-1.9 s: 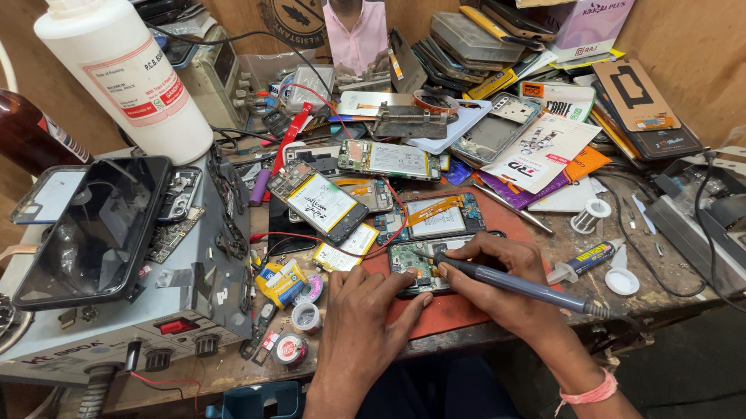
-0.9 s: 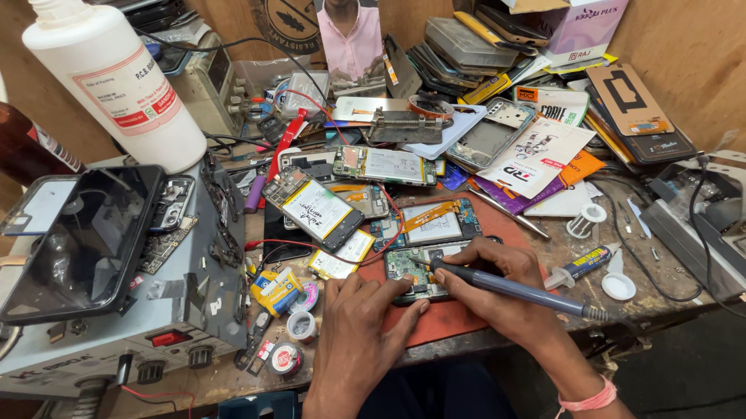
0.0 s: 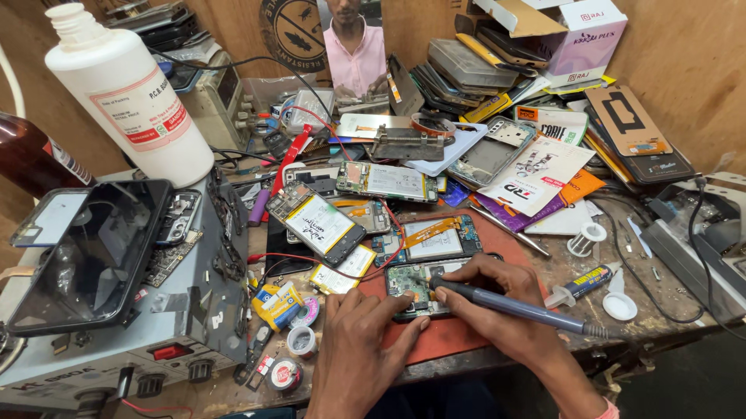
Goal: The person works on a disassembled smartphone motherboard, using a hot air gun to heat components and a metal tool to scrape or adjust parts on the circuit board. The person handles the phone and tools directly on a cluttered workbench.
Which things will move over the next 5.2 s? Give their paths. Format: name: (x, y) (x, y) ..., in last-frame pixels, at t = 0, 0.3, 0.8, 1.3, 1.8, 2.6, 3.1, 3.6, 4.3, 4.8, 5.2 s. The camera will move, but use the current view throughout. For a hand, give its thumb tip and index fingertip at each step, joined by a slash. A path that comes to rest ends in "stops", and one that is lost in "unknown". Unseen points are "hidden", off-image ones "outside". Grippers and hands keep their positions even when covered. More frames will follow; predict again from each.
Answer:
left hand: (424, 323)/(407, 300) (423, 322)/(384, 262) (424, 323)/(405, 299) stops

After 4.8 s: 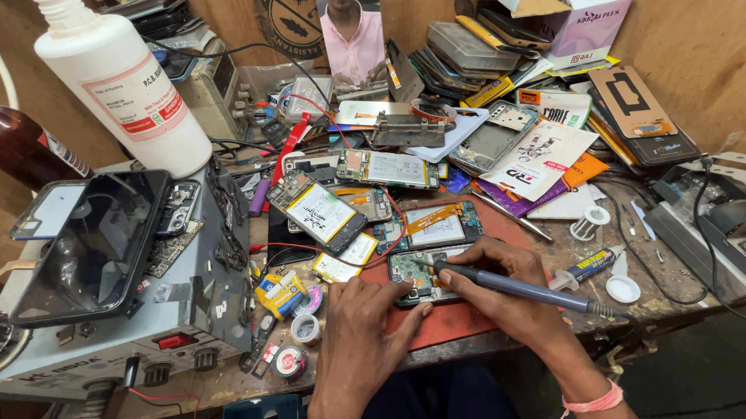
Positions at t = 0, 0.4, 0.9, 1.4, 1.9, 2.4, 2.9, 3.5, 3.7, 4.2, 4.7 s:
blue-grey soldering iron: (513, 286) (514, 285) (515, 285) outside outside outside outside outside outside hidden hidden
metal tweezers: (513, 216) (513, 216) (513, 216) (513, 216) (513, 216) (513, 216) (520, 223) (514, 217) (468, 236) (437, 247) (436, 248)
left hand: (424, 310)/(404, 288) (424, 309)/(404, 288) (424, 310)/(404, 289) (422, 312)/(402, 292) (427, 310)/(408, 289) (426, 314)/(406, 292) (428, 319)/(407, 289) (429, 318)/(397, 259) (430, 325)/(405, 280) (431, 325)/(405, 287) (429, 323)/(405, 287)
right hand: (447, 275)/(451, 265) (446, 272)/(452, 263) (447, 275)/(452, 265) (663, 239)/(676, 203) outside outside (525, 233)/(540, 223) (495, 251)/(486, 242) (433, 254)/(432, 251) (417, 258)/(423, 254) (418, 261)/(420, 258)

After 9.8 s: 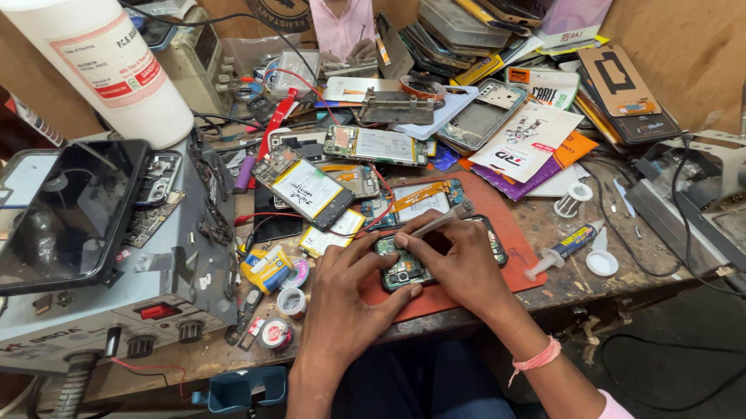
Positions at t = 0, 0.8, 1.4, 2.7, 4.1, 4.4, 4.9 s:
left hand: (416, 295)/(393, 258) (415, 294)/(392, 256) (414, 296)/(391, 255) (415, 294)/(378, 240) (411, 294)/(383, 270) stops
right hand: (403, 237)/(405, 231) (409, 237)/(412, 246) (403, 239)/(412, 236) (410, 234)/(410, 225) (397, 248)/(402, 243) (404, 234)/(404, 234) (403, 235)/(400, 225)

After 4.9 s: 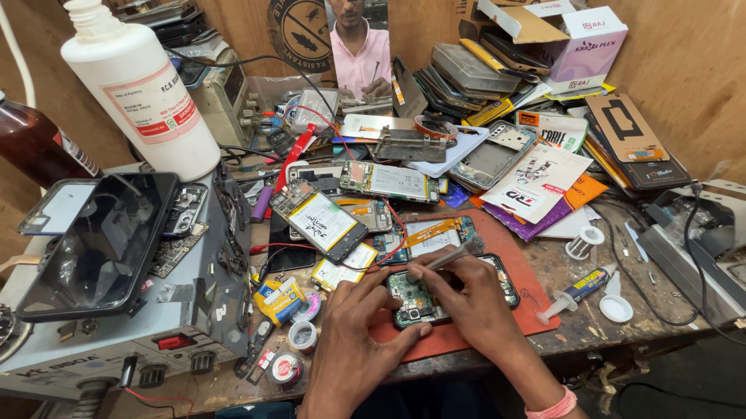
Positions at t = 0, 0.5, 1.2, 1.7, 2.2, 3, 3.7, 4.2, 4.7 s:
metal tweezers: (441, 262) (443, 265) (443, 271) (440, 268) (443, 266) (459, 262) (459, 262) (458, 257) (431, 254)
left hand: (426, 333)/(394, 310) (427, 333)/(395, 311) (426, 331)/(396, 307) (426, 332)/(396, 308) (427, 332)/(396, 309) (424, 330)/(395, 308) (424, 330)/(399, 295) stops
right hand: (416, 272)/(413, 262) (416, 274)/(411, 271) (412, 278)/(405, 266) (410, 279)/(407, 266) (413, 277)/(410, 270) (431, 268)/(435, 283) (431, 266)/(441, 285) (433, 263)/(440, 280) (410, 282)/(421, 280)

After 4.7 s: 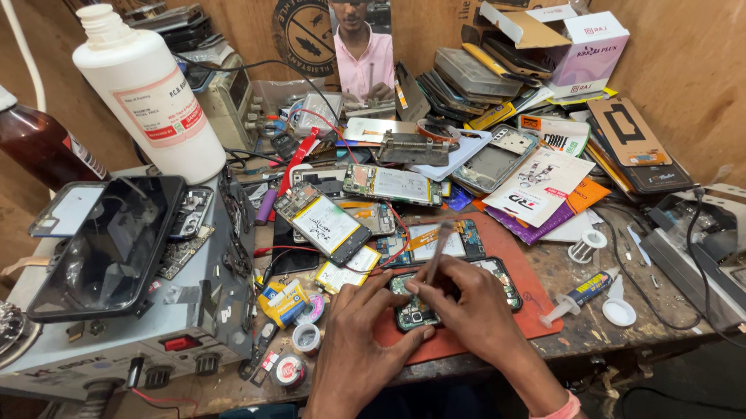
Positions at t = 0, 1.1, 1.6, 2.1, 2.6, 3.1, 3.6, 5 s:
metal tweezers: (435, 258) (441, 270) (447, 273) (450, 267) (443, 273) (461, 260) (450, 265) (457, 268)
left hand: (427, 336)/(403, 300) (429, 334)/(385, 261) (430, 336)/(386, 266) (426, 334)/(392, 286) (428, 333)/(393, 280) (429, 332)/(393, 285) (427, 333)/(393, 280) (427, 334)/(403, 287)
right hand: (413, 286)/(425, 284) (416, 280)/(416, 269) (417, 278)/(416, 267) (429, 266)/(419, 260) (416, 281)/(409, 270) (441, 260)/(436, 272) (434, 266)/(430, 278) (440, 264)/(435, 277)

